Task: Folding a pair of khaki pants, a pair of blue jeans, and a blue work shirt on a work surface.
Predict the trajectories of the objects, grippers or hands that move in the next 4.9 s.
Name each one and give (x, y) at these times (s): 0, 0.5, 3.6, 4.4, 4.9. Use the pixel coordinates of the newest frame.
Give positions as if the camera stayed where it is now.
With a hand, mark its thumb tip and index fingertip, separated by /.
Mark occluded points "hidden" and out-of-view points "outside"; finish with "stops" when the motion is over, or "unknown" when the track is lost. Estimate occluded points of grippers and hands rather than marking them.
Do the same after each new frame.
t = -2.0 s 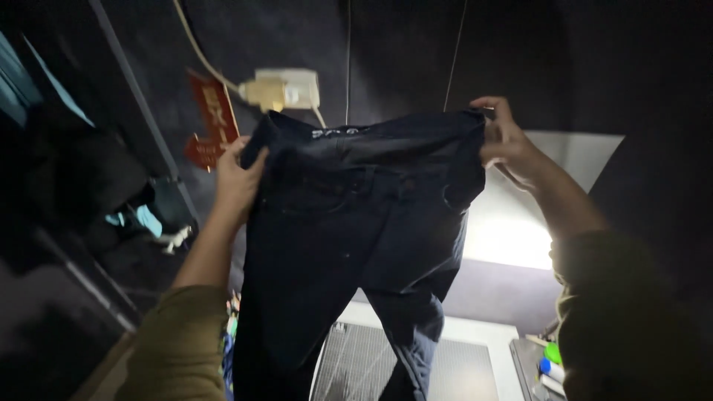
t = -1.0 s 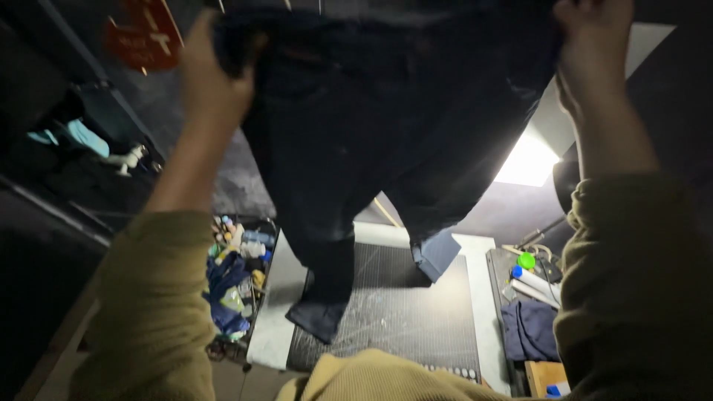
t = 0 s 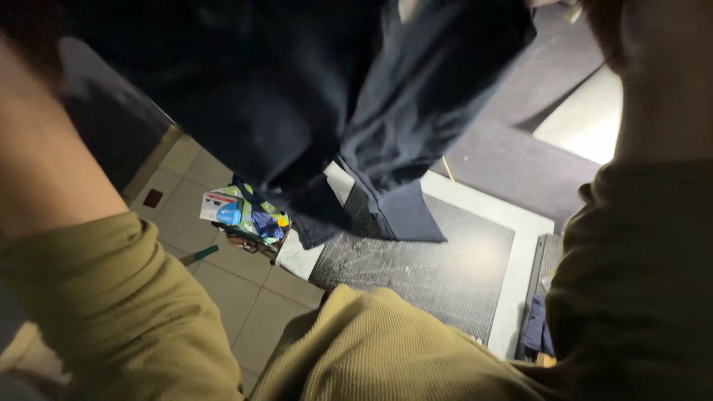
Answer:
dark blue jeans: (340, 95) (423, 203) (392, 145) (420, 214) (423, 215)
left hand: (264, 68)/(270, 44) (419, 149)/(400, 124) (388, 265)/(381, 236) (482, 227)/(482, 209) (496, 222)/(494, 211)
right hand: (593, 23)/(600, 14) (429, 43)/(429, 11) (496, 70)/(500, 62) (490, 297)/(512, 298) (491, 316)/(507, 321)

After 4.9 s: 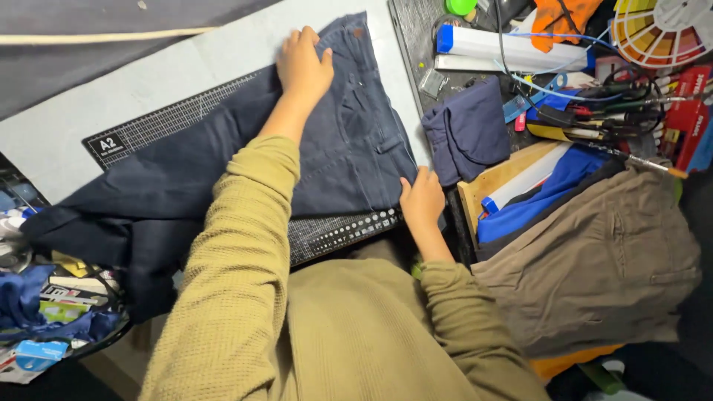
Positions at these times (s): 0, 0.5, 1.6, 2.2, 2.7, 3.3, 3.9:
dark blue jeans: (239, 145) (246, 147) (213, 172) (238, 167) (156, 200) (152, 224) (190, 209)
left hand: (330, 54)/(315, 40) (378, 74)/(376, 29) (266, 126)/(227, 93) (160, 286)/(190, 254) (135, 284)/(137, 268) (30, 304)/(44, 288) outside
right hand: (400, 179)/(418, 169) (382, 171)/(397, 142) (352, 154)/(362, 119) (357, 150)/(367, 120) (105, 220)/(55, 181) (132, 140)/(154, 143) (405, 105)/(386, 82)

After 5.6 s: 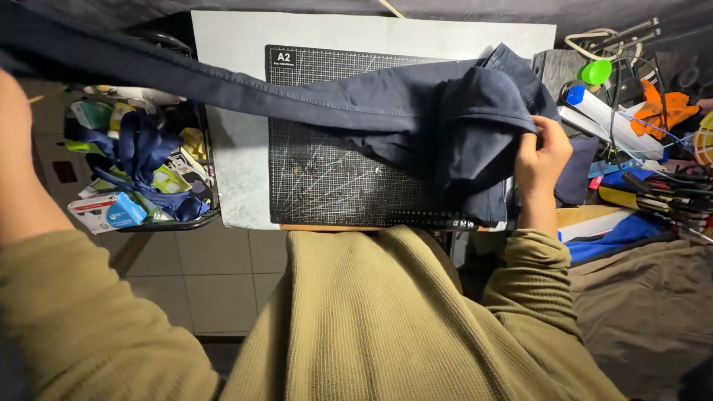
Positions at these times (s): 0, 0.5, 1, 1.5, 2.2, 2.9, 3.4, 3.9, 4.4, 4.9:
dark blue jeans: (412, 117) (360, 120) (227, 107) (226, 116) (307, 115) (350, 107) (356, 110) (349, 109) (352, 108) (357, 112)
left hand: outside/(12, 82) (57, 88)/(61, 90) (134, 128)/(115, 116) (60, 122)/(32, 119) (216, 114)/(195, 87) (265, 100)/(256, 96) (323, 151)/(331, 160) (357, 141)/(357, 149) (345, 135)/(347, 152) (254, 116)/(255, 130)
right hand: (530, 130)/(530, 118) (328, 84)/(321, 78) (82, 87)/(136, 72) (134, 17)/(150, 26) (365, 114)/(357, 98) (385, 97)/(384, 99) (385, 102)/(384, 103) (367, 101)/(365, 101) (372, 82)/(373, 77) (368, 91)/(370, 86)

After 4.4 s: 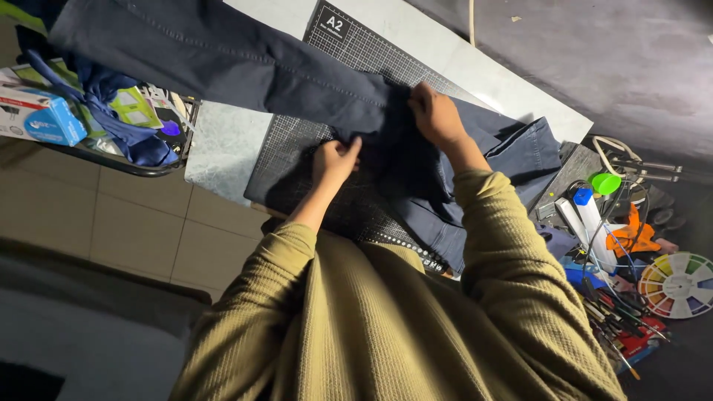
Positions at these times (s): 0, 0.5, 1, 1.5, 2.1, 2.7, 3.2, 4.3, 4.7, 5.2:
dark blue jeans: (379, 117) (381, 123) (385, 126) (391, 128) (428, 144) (366, 125) (364, 127) (363, 120) (356, 112) (354, 112)
left hand: (358, 141)/(353, 158) (266, 74)/(260, 89) (222, 62)/(224, 53) (276, 95)/(258, 125) (405, 196)/(412, 169) (257, 89)/(271, 85) (313, 92)/(324, 87) (276, 7)/(264, 4) (284, 63)/(269, 25) (274, 47)/(263, 24)
right hand: (412, 102)/(414, 97) (403, 108)/(407, 104) (429, 108)/(429, 102) (505, 175)/(533, 194) (466, 248)/(466, 236) (381, 213)/(388, 187) (389, 216)/(384, 189) (375, 194)/(383, 189) (361, 157)/(363, 145) (323, 118)/(317, 136)

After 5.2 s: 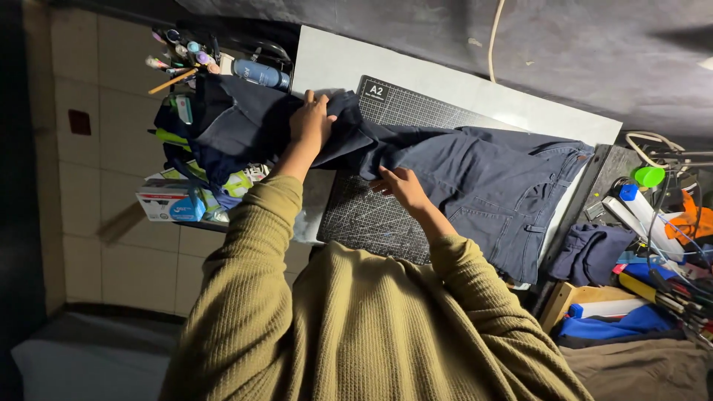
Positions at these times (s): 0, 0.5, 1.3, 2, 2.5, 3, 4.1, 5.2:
dark blue jeans: (407, 156) (412, 155) (412, 161) (409, 157) (401, 156) (400, 153) (396, 154) (463, 169)
left hand: (333, 117)/(323, 101) (204, 72)/(184, 76) (258, 148)/(233, 117) (212, 143)/(215, 137) (187, 106)/(189, 112) (218, 116)/(208, 120) (231, 121)/(203, 117) (407, 204)/(406, 172)
right hand: (384, 166)/(378, 180) (396, 159)/(387, 178) (451, 183)/(474, 161) (436, 173)/(448, 136) (366, 166)/(370, 132) (367, 166)/(375, 132) (294, 168)/(315, 108) (431, 146)/(442, 138)

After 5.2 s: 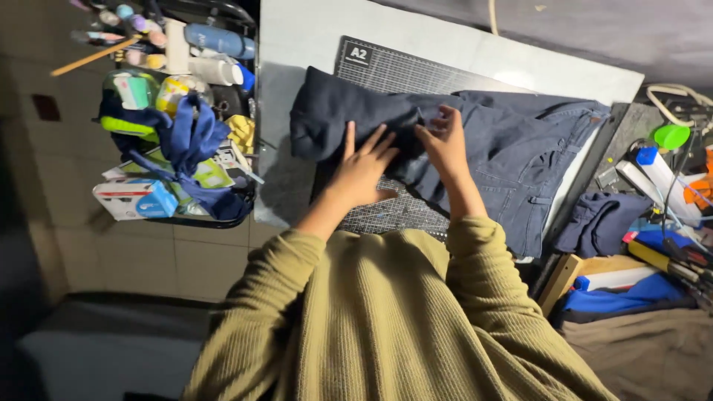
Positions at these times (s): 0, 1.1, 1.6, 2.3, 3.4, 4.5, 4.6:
dark blue jeans: (457, 145) (475, 147) (478, 144) (473, 156) (569, 165) (516, 166) (514, 165)
left hand: (396, 188)/(393, 153) (365, 119)/(348, 84) (369, 130)/(361, 92) (338, 120)/(295, 101) (502, 182)/(483, 159) (480, 176)/(440, 150) (482, 175)/(446, 157)
right hand: (421, 121)/(433, 109) (399, 140)/(410, 106) (380, 143)/(394, 106) (406, 148)/(424, 114) (553, 172)/(529, 151) (543, 177)/(579, 165) (531, 175)/(575, 163)

